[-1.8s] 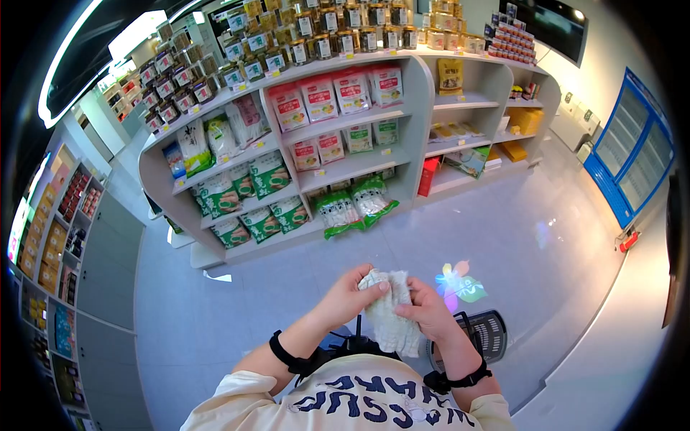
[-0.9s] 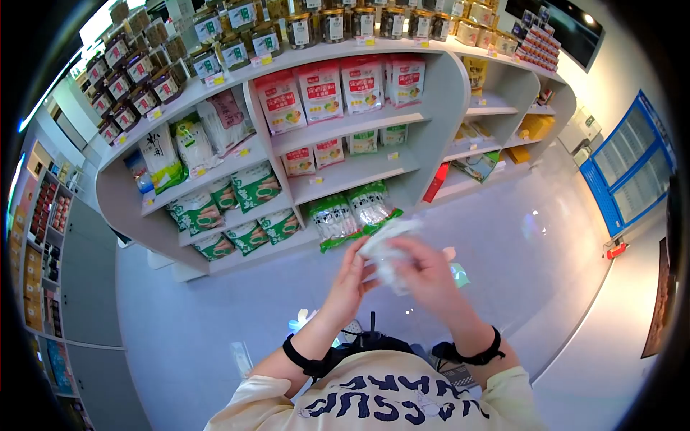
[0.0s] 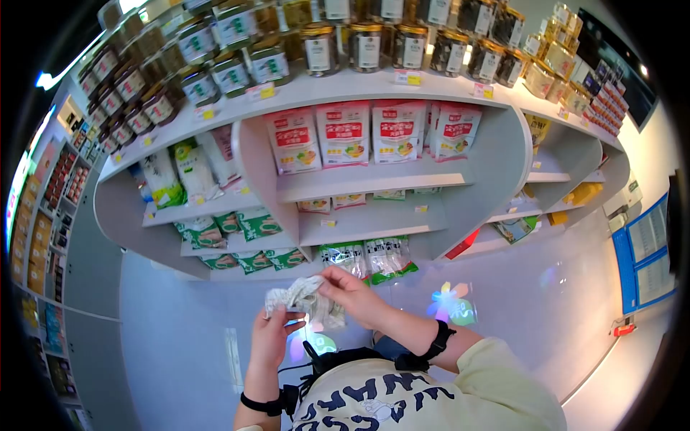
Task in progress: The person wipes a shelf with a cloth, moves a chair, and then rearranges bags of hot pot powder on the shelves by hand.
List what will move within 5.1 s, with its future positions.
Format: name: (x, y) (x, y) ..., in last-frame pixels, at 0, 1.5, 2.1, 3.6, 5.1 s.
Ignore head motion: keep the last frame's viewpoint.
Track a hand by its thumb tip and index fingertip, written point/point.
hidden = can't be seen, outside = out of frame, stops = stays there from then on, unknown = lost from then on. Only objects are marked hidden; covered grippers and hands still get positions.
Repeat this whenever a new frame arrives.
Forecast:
white cloth: (305, 301) (412, 181) (462, 283) (284, 228) (285, 230)
red and white hot pot powder bag: (314, 205) hidden hidden (309, 202) (290, 155)
left hand: (279, 306)/(289, 300) (288, 217)/(288, 213) (312, 182)/(307, 171) (287, 224)/(278, 223) (288, 225)/(279, 224)
right hand: (319, 285)/(314, 285) (414, 195)/(412, 192) (471, 276)/(465, 274) (319, 205)/(322, 201) (299, 183)/(298, 158)

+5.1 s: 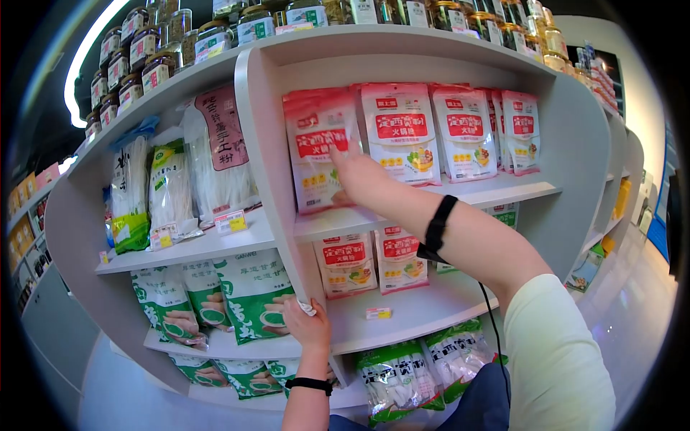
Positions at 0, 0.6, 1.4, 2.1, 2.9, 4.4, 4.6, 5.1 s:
red and white hot pot powder bag: (401, 259) (401, 259) (401, 253) (430, 291) (401, 140) stops
red and white hot pot powder bag: hidden hidden hidden (410, 250) (410, 250) (406, 250) (406, 250) (437, 258)
right hand: (337, 203)/(337, 156) (334, 191)/(335, 182) (418, 262)/(427, 248) (467, 279)/(468, 269) (431, 146)/(444, 130) (417, 255)/(429, 240) (409, 254)/(422, 239) (453, 263)/(454, 257)

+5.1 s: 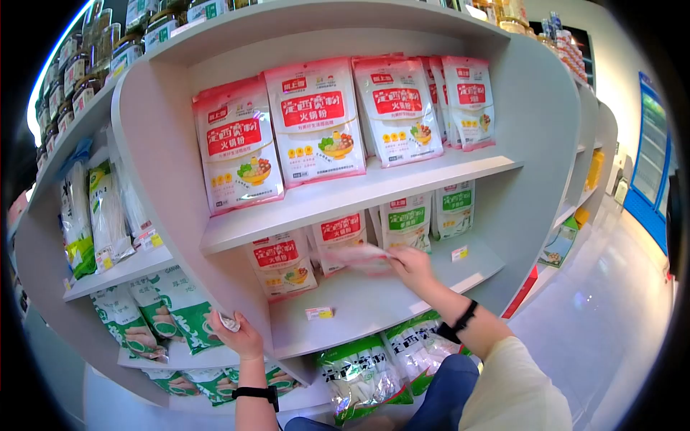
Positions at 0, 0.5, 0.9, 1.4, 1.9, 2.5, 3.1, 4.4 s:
red and white hot pot powder bag: (361, 258) (423, 88) (406, 113) (410, 106) (410, 112) (411, 106) (413, 109) (414, 116)
right hand: (388, 258)/(389, 252) (446, 98)/(442, 100) (413, 151)/(435, 104) (397, 159)/(413, 117) (400, 163)/(421, 128) (394, 152)/(418, 138) (414, 158)/(424, 152) (428, 165)/(439, 156)

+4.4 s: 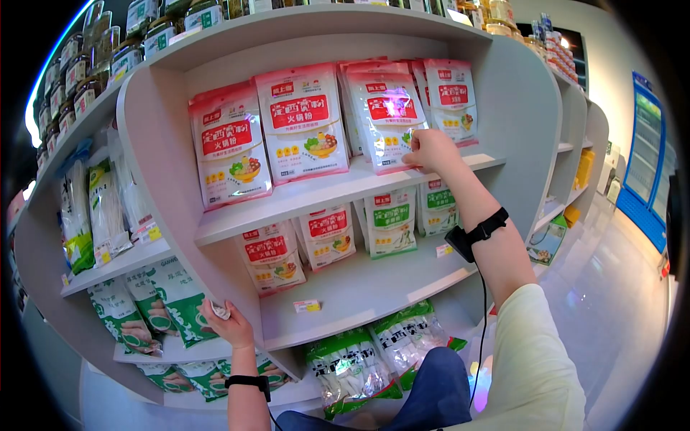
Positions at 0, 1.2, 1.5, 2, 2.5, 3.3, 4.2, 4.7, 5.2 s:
white cloth: (221, 310) (369, 139) (377, 115) (388, 124) (390, 128) (388, 126) (323, 299) outside (335, 416)
left hand: (228, 302)/(207, 298) (380, 137)/(356, 130) (390, 112)/(363, 107) (396, 109)/(372, 112) (395, 115)/(373, 116) (394, 130)/(357, 108) (335, 282)/(321, 286) (266, 428)/(264, 424) (338, 407)/(331, 406)
right hand: (407, 162)/(418, 154) (402, 135)/(419, 132) (407, 137)/(426, 113) (397, 120)/(401, 116) (399, 115)/(398, 115) (415, 143)/(433, 119) (327, 270)/(330, 272) (293, 258)/(302, 249) (280, 254)/(282, 248)

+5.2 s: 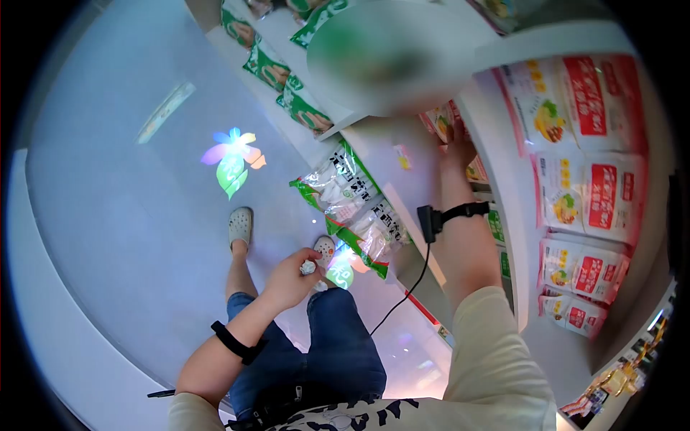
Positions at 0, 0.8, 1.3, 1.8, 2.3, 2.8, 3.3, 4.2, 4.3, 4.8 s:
white cloth: (309, 269) (372, 335) (458, 382) (492, 364) (545, 294) (540, 298) (554, 335) (547, 331) (531, 316) (455, 358)
red and white hot pot powder bag: (443, 123) (544, 358) (570, 317) (567, 309) (560, 299) (563, 308) (570, 318) stops
left hand: (319, 271)/(316, 259) (380, 351)/(382, 332) (458, 390)/(461, 370) (488, 371)/(494, 353) (560, 286)/(558, 274) (558, 287)/(555, 275) (561, 336)/(573, 310) (556, 331)/(571, 306) (543, 312)/(557, 291) (445, 362)/(445, 358)
right hand: (451, 124)/(458, 122) (545, 371)/(546, 367) (566, 337)/(564, 338) (558, 303)/(552, 326) (557, 302)/(546, 306) (557, 308)/(551, 316) (550, 315)/(539, 315) (413, 386)/(406, 380) (380, 385)/(373, 381) (206, 385)/(200, 378)

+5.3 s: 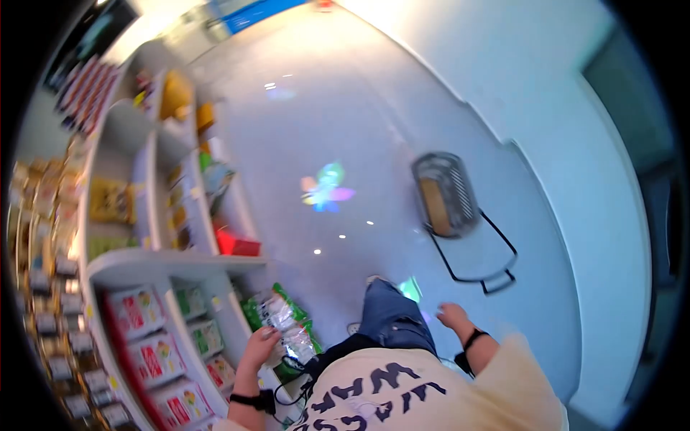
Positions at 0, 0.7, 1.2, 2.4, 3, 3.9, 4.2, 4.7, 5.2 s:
white cloth: (268, 335) (305, 341) outside hidden hidden hidden hidden hidden hidden
left hand: (279, 334)/(277, 335) (312, 336)/(312, 337) outside outside outside outside outside outside outside
right hand: (437, 315)/(439, 310) (436, 236)/(434, 237) (325, 205)/(316, 199) outside outside outside outside outside outside

